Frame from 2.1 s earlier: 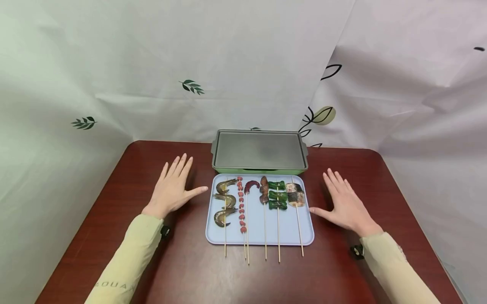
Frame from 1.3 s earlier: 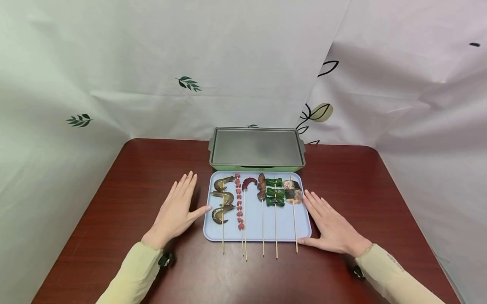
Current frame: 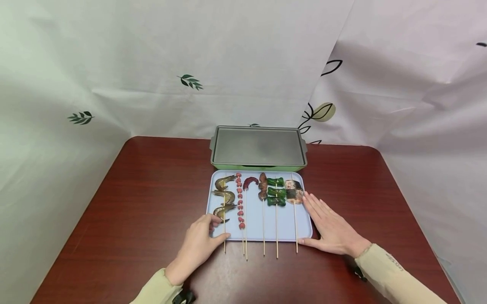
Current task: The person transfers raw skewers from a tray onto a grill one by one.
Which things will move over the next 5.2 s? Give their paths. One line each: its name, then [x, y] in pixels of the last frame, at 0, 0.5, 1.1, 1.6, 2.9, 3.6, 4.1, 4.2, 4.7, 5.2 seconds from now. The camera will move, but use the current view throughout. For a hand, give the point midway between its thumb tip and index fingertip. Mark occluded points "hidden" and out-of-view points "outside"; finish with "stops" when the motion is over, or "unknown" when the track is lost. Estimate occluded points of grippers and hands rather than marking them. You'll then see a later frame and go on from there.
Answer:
shrimp skewer: [225, 198] [225, 198] [224, 197] [229, 194] [223, 139] [226, 145] stops
left hand: [221, 231] [221, 234] [215, 231] [217, 232] [216, 169] [220, 169] [220, 170] [220, 170] [215, 168] [218, 198]

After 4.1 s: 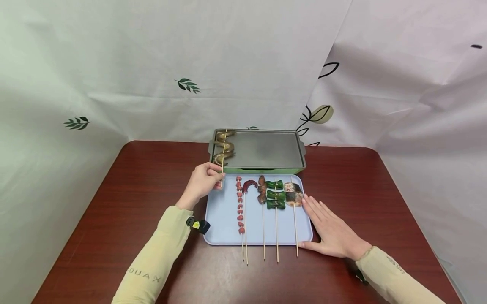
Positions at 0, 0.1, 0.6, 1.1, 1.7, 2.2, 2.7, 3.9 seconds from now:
left hand: [218, 174] [219, 174] [213, 171] [217, 202] [230, 232] [236, 237] [239, 240] [245, 246]

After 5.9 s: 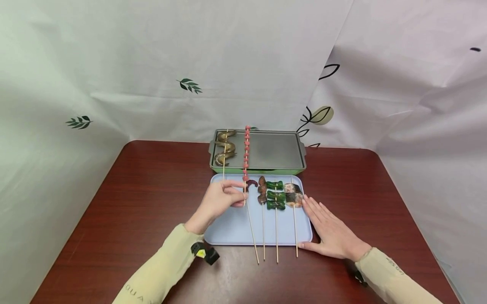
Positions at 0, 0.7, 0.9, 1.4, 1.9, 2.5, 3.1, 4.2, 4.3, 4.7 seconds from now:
left hand: [243, 194] [240, 178] [239, 178] [238, 177] [237, 175] [245, 201] [248, 223] [250, 229] stops

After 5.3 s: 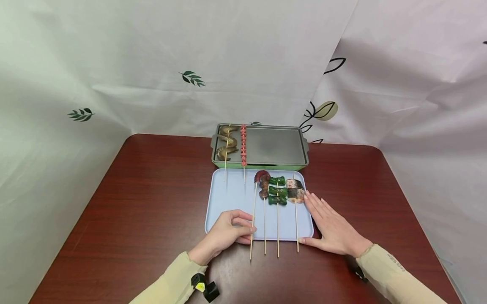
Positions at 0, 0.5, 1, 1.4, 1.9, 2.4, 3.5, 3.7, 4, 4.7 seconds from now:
purple octopus tentacle skewer: [257, 179] [264, 167] [264, 135] [254, 123] [252, 133] stops
left hand: [251, 228] [255, 220] [257, 185] [251, 162] [250, 160] [249, 157] [261, 194] [261, 206] [259, 217] [263, 222]

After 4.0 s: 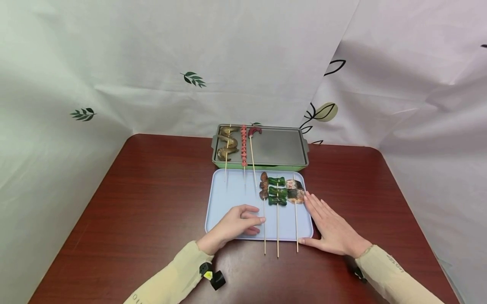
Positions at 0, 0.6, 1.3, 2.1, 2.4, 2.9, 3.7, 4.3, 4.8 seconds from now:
brown meat skewer: [264, 189] [264, 188] [264, 189] [264, 187] [270, 184] [277, 150] [272, 129] [265, 139] [265, 140]
left hand: [259, 217] [263, 222] [262, 227] [260, 227] [263, 228] [269, 198] [268, 160] [265, 166] [264, 166]

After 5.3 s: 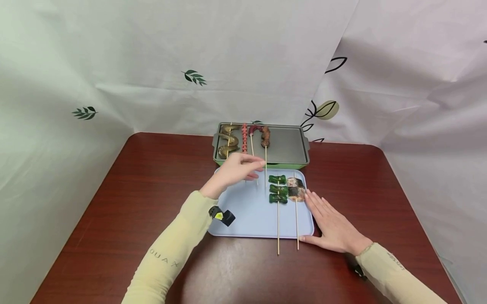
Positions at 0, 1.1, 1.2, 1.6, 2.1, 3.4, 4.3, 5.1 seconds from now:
green pepper skewer: [278, 190] [278, 190] [278, 190] [278, 190] [278, 190] [278, 189] [284, 188] [296, 158]
left hand: [262, 163] [259, 208] [260, 211] [270, 222] [278, 221] [275, 227] [278, 231] [290, 202]

